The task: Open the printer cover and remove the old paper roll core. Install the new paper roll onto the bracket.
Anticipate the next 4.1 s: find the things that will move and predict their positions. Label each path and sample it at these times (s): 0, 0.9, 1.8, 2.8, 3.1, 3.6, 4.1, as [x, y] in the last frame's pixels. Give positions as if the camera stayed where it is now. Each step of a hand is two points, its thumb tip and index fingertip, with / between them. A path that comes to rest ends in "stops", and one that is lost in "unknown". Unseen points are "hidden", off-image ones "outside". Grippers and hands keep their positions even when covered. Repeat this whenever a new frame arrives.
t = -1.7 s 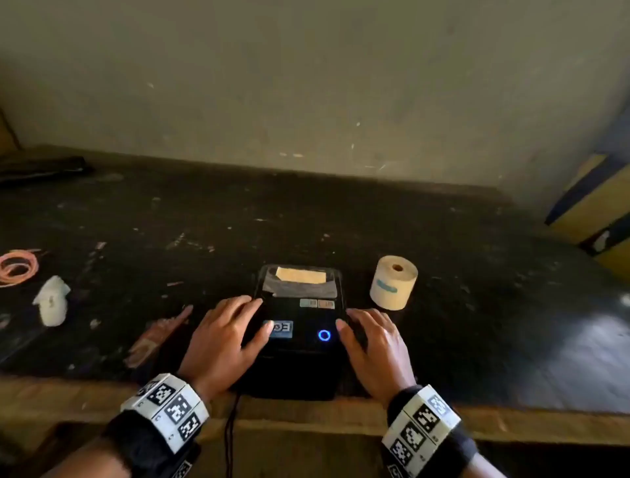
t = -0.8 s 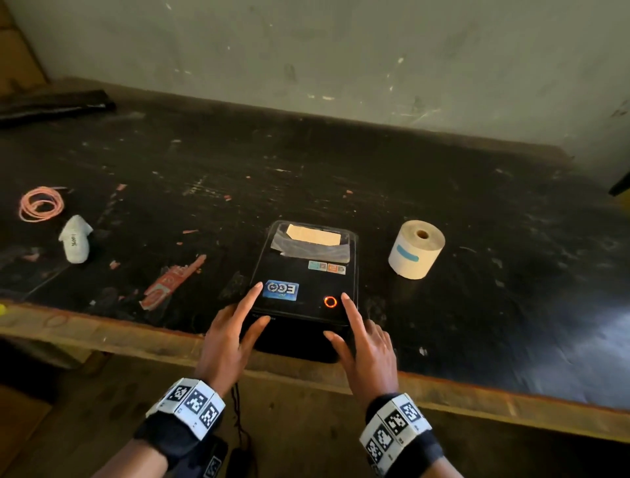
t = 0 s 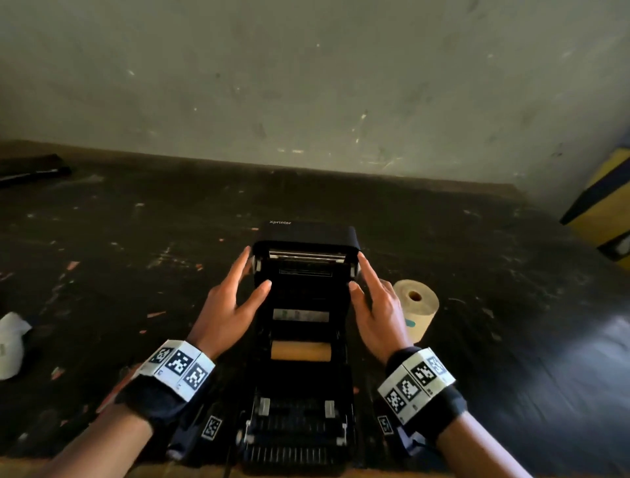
brown cardboard core: [301, 351] [323, 316] [477, 369] [452, 356] [439, 378] stops
black roll spindle bracket: hidden [336, 317] [480, 371] [503, 375] [463, 405] hidden hidden
black bracket end disc: hidden [289, 307] [393, 379] hidden hidden hidden hidden
left hand: [270, 283]/[251, 242] [293, 328]/[294, 302] [404, 386]/[385, 368] [433, 363]/[432, 344] [423, 387]/[421, 375] [416, 337]/[389, 321] [406, 317]/[397, 307]
right hand: [352, 285]/[360, 251] [359, 339]/[364, 299] [496, 385]/[491, 364] [526, 395]/[518, 374] [485, 419]/[470, 397] [477, 364]/[465, 330] [426, 320]/[414, 280]

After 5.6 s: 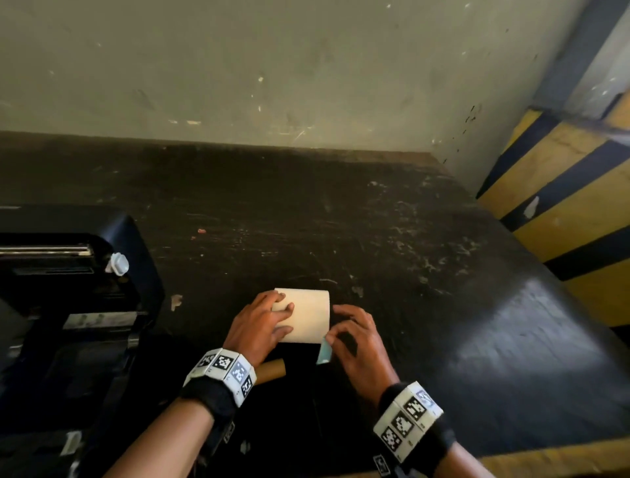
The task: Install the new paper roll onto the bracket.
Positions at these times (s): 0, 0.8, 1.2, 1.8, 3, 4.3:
black roll spindle bracket: hidden hidden [311, 390] [376, 350] hidden hidden
blue tape strip: [325, 352] [364, 414] [364, 411] [362, 406] stops
left hand: [293, 325]/[297, 303] [290, 331]/[293, 307] [285, 331]/[291, 307] [260, 343]/[276, 319] [293, 321]/[296, 289] [206, 387]/[193, 375]
right hand: [328, 339]/[327, 338] [346, 394]/[348, 367] [310, 399]/[320, 390] [393, 351]/[400, 355] [319, 309]/[323, 284] [311, 316]/[323, 291]

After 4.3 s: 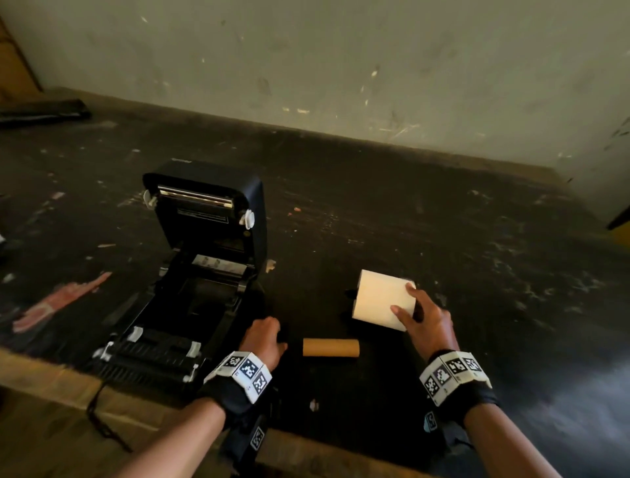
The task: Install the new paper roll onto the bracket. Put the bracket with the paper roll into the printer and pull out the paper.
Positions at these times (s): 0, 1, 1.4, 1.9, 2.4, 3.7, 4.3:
white paper roll: [384, 300] [385, 297] [384, 298] [385, 297] [386, 299] [161, 275] [181, 287]
black bracket end disc: [277, 340] [349, 286] [352, 287] [355, 288] hidden hidden hidden
left hand: [287, 342]/[277, 329] [349, 276]/[351, 277] [350, 279]/[354, 271] [355, 280]/[361, 265] [372, 304]/[368, 268] [134, 300]/[139, 233] [161, 306]/[174, 253]
right hand: [393, 307]/[408, 286] [395, 305]/[408, 282] [395, 305]/[408, 283] [395, 306]/[407, 284] [394, 308]/[407, 287] [172, 293]/[195, 257] [182, 302]/[202, 274]

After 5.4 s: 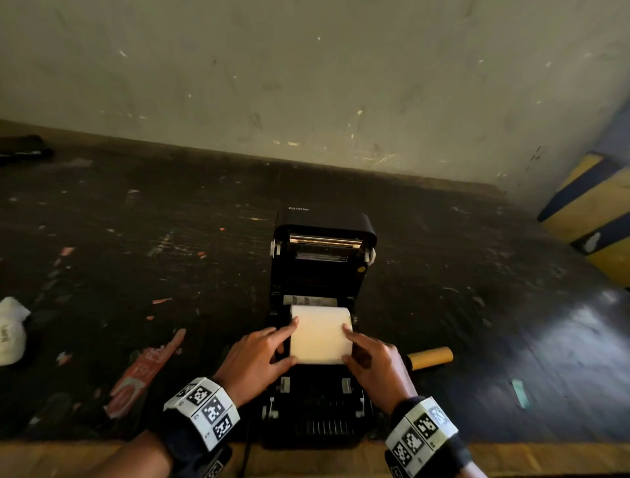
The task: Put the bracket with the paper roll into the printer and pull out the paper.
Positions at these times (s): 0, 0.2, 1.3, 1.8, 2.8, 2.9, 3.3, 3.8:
left hand: [300, 354]/[300, 312] [302, 354]/[305, 319] [296, 363]/[300, 326] [293, 364]/[292, 340] [292, 364]/[284, 352] stops
right hand: [343, 356]/[342, 325] [344, 364]/[340, 332] [346, 370]/[358, 353] [344, 366]/[354, 349] stops

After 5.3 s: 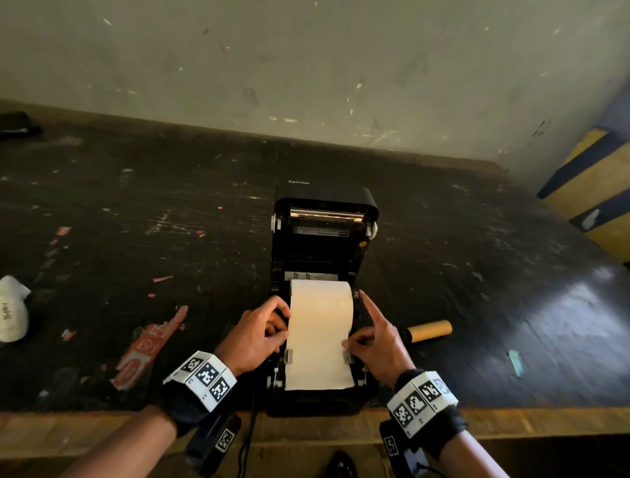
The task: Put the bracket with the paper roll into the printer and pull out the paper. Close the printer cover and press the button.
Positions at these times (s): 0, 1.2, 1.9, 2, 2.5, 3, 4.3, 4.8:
black printer cover: [323, 226] [323, 226] [323, 226] [323, 226] [323, 226] [323, 216] [328, 329] [328, 332]
white paper roll: [321, 312] [313, 302] [313, 305] [313, 307] [313, 307] [313, 307] hidden hidden
left hand: [289, 334]/[290, 321] [303, 442]/[308, 419] [315, 445]/[306, 384] [309, 383]/[301, 331] [301, 174]/[288, 152] [300, 198]/[296, 173] [314, 392]/[285, 328] [313, 393]/[286, 327]
right hand: [344, 343]/[364, 288] [362, 433]/[346, 421] [379, 436]/[358, 403] [372, 386]/[363, 343] [354, 194]/[354, 172] [359, 201]/[353, 192] [352, 393]/[374, 321] [351, 393]/[373, 322]

